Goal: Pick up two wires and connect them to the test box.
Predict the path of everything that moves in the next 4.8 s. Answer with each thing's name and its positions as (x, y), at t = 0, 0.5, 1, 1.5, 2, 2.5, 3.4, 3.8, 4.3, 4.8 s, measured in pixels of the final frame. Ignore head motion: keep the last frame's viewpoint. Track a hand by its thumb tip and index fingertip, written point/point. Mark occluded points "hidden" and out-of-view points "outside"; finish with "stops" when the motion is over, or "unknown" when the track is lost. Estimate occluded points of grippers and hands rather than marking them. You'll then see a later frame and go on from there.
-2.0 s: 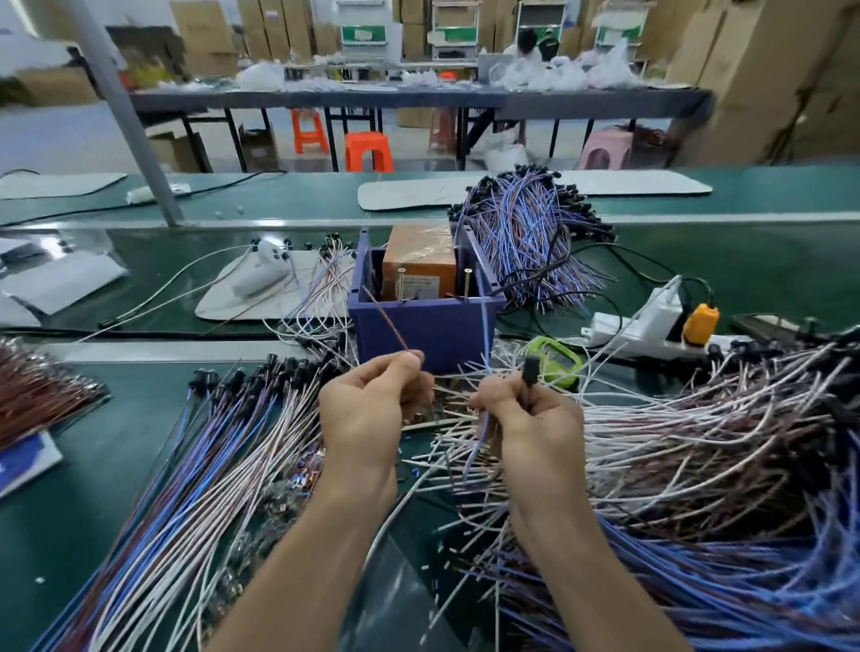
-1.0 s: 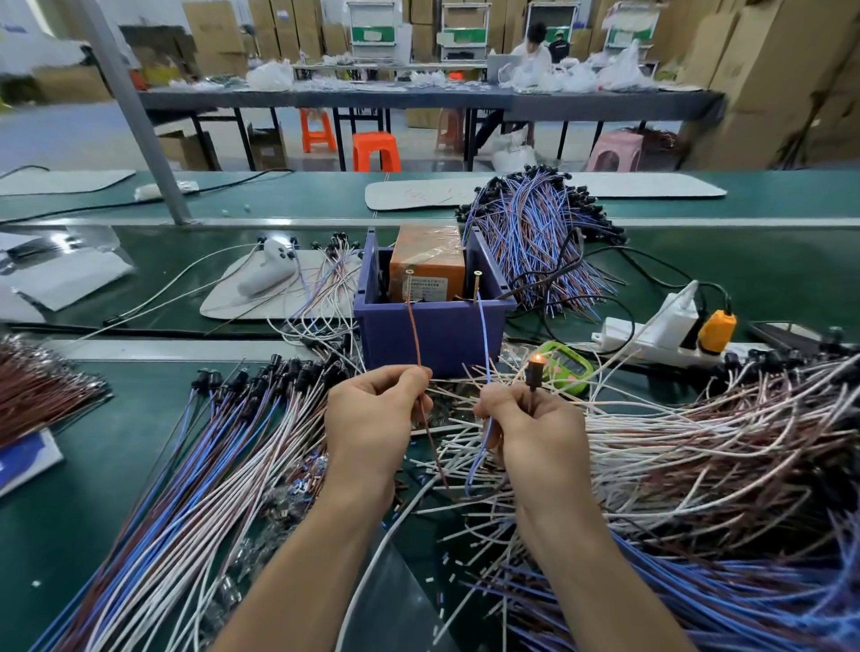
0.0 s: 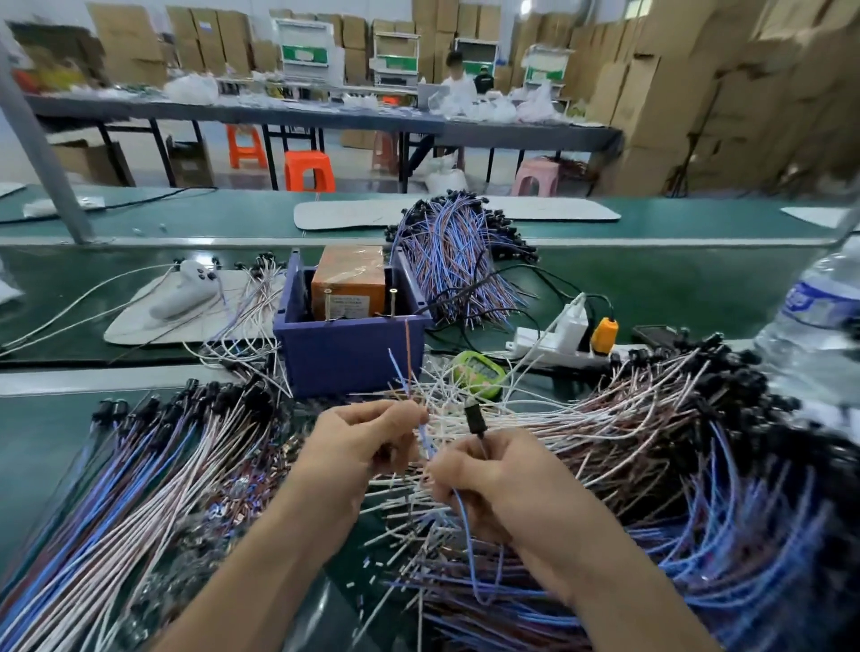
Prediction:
blue and brown wire pair with black socket: (464, 524) (606, 549) (636, 565) hidden hidden hidden hidden hidden hidden hidden
blue and brown wire pair with black socket: hidden hidden hidden hidden hidden (120, 441) (357, 381) (444, 462) (410, 431) (406, 433)
left hand: (424, 416)/(429, 423) (490, 480)/(480, 510) (521, 476)/(500, 521) (436, 432)/(443, 449) (280, 378)/(271, 405) (143, 434)/(132, 432) (336, 384)/(342, 388) (367, 440)/(368, 436) (340, 418)/(340, 416) (313, 405)/(323, 412)
right hand: (424, 458)/(437, 490) (726, 418)/(720, 460) (723, 428)/(781, 447) (546, 454)/(561, 479) (315, 446)/(290, 446) (258, 452)/(228, 461) (373, 321)/(323, 339) (450, 381)/(433, 402) (411, 435)/(409, 464) (411, 436)/(412, 466)

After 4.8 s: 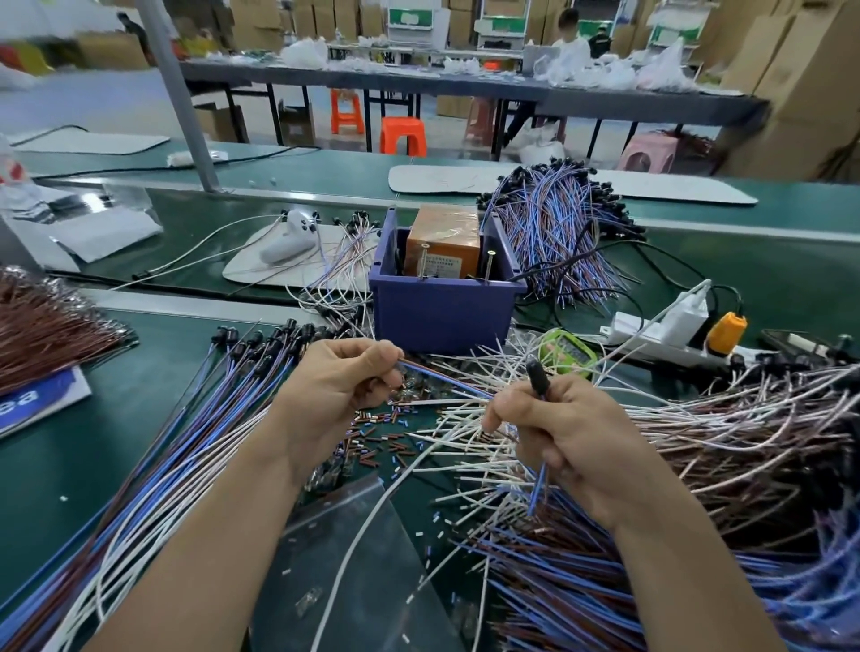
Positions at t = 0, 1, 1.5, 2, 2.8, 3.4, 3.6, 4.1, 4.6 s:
blue and brown wire pair with black socket: (486, 397) (491, 386) (482, 388) (494, 376) (479, 424) (448, 431) (447, 436) (458, 439) (460, 438)
left hand: (401, 352)/(405, 363) (399, 347)/(401, 345) (355, 323)/(367, 329) (452, 375)/(459, 372) (440, 341)/(450, 360) (392, 313)/(403, 317) (403, 314)/(414, 317) (414, 315)/(425, 318) (419, 320)/(427, 321)
right hand: (490, 401)/(488, 430) (492, 393)/(490, 418) (489, 391)/(487, 419) (498, 380)/(491, 403) (482, 369)/(477, 417) (503, 343)/(478, 366) stops

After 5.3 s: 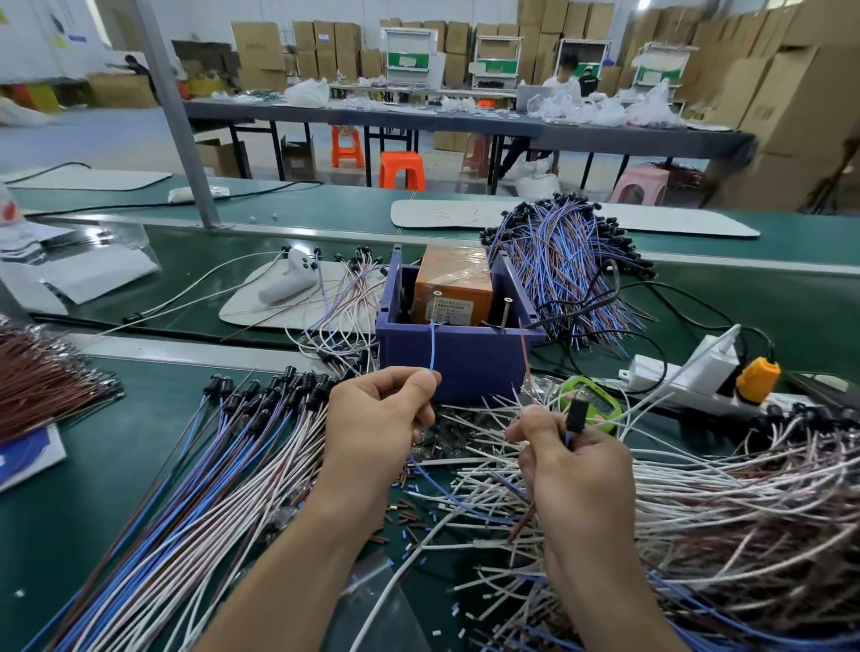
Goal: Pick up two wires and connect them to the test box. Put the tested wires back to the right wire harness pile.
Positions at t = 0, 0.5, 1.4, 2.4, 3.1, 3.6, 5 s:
blue and brown wire pair with black socket: (477, 514) (476, 515) (547, 515) (497, 441) (499, 461) (492, 467) (484, 480)
left hand: (431, 373)/(442, 382) (437, 376)/(446, 381) (463, 402)/(458, 431) (507, 407)/(463, 499) (514, 419)/(477, 499) (507, 422)/(460, 496) (472, 428)/(461, 369)
right hand: (527, 407)/(505, 432) (521, 405)/(501, 433) (623, 405)/(639, 456) (483, 472)/(469, 493) (497, 475)/(479, 495) (489, 483)/(474, 497) (483, 492)/(473, 469)

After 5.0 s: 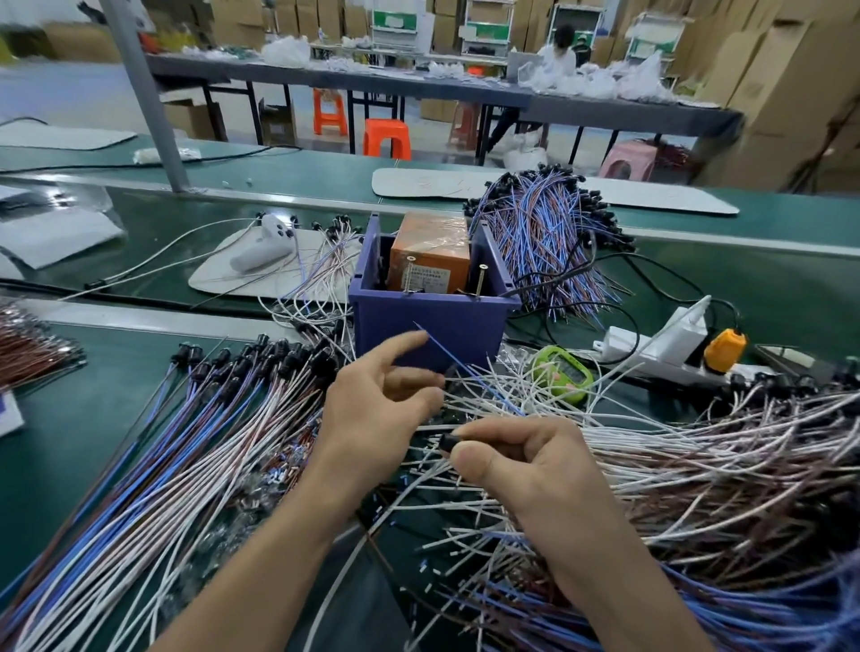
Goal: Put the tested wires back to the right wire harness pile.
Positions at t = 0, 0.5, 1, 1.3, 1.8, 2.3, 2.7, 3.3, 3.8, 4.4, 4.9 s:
blue and brown wire pair with black socket: (451, 442) (447, 445) (432, 455) (430, 455) (481, 430) (503, 430) (490, 432) (469, 434) (466, 435) (467, 433) (476, 423)
tiny clear bulb: hidden hidden hidden hidden (439, 407) (471, 426) (475, 430) (450, 433) (450, 435) (450, 431) (459, 421)
left hand: (445, 395)/(435, 336) (316, 373)/(335, 359) (300, 527)/(317, 504) (319, 506)/(319, 506) (423, 411)/(445, 404) (450, 428)/(479, 408) (453, 431)/(482, 401) (433, 438)/(457, 415) (452, 435)/(471, 390) (441, 430)/(459, 407) (452, 424)/(464, 395)
right hand: (449, 454)/(441, 432) (440, 452)/(442, 435) (427, 460)/(428, 446) (424, 462)/(425, 443) (471, 456)/(458, 426) (511, 455)/(477, 434) (491, 456)/(468, 431) (475, 450)/(453, 427) (467, 438)/(452, 422) (471, 435)/(455, 424) (477, 430)/(460, 418)

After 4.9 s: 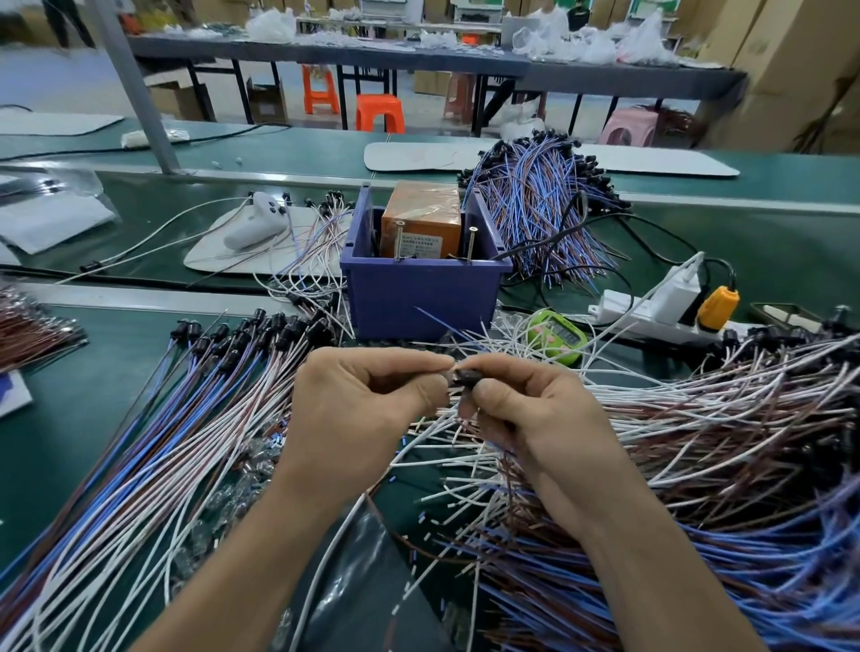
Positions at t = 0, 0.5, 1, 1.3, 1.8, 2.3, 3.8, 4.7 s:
blue and brown wire pair with black socket: (468, 379) (495, 386) (469, 387) (463, 392) (459, 400) (455, 407) (455, 396) (481, 389)
tiny clear bulb: (450, 378) (468, 387) (454, 387) (449, 393) hidden hidden hidden (430, 356)
left hand: (445, 382)/(454, 351) (459, 395)/(468, 366) (443, 387)/(460, 362) (443, 399)/(454, 370) (443, 406)/(452, 368) (451, 408)/(456, 396) (454, 363)/(462, 425) (428, 362)/(429, 351)
right hand: (469, 388)/(451, 375) (495, 401)/(475, 382) (467, 411)/(450, 379) (468, 405)/(444, 380) (465, 413)/(440, 390) (463, 417)/(440, 395) (451, 394)/(457, 442) (462, 424)/(454, 389)

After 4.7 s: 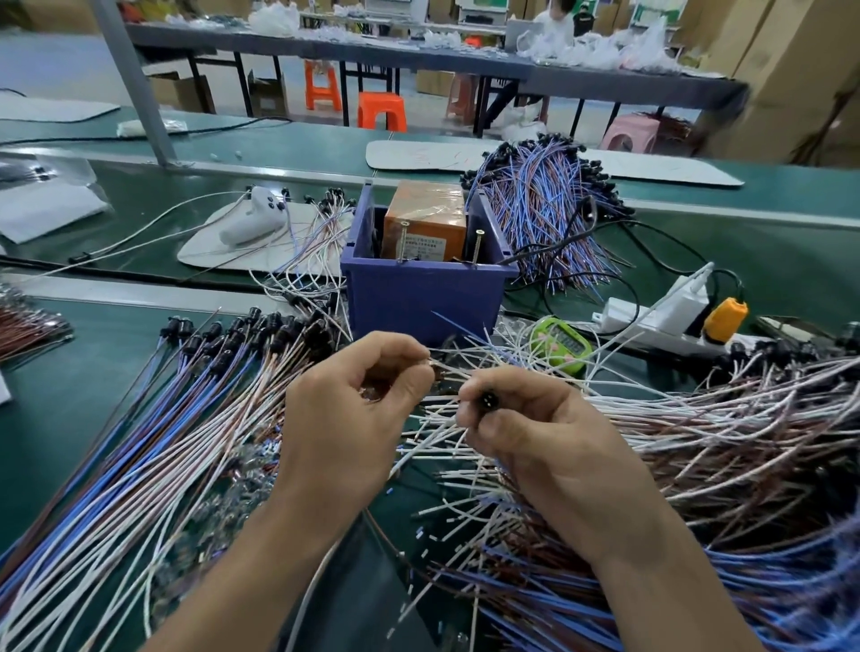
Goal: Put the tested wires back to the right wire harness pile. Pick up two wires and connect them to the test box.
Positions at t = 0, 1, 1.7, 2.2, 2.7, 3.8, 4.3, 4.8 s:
blue and brown wire pair with black socket: (488, 402) (491, 405) (461, 407) (457, 429) (460, 433) (557, 378) (465, 479) (450, 456)
tiny clear bulb: (433, 364) (484, 410) (448, 406) (446, 427) hidden hidden hidden hidden
left hand: (431, 370)/(432, 359) (482, 411)/(486, 385) (441, 405)/(467, 381) (451, 440)/(457, 422) (462, 445)/(458, 424) (390, 365)/(385, 349) (435, 402)/(423, 364) (420, 360)/(427, 358)
right hand: (467, 438)/(459, 401) (469, 433)/(454, 392) (459, 421)/(444, 393) (455, 445)/(463, 430) (455, 441)/(461, 429) (640, 302)/(646, 293) (423, 421)/(429, 444) (421, 396)/(426, 416)

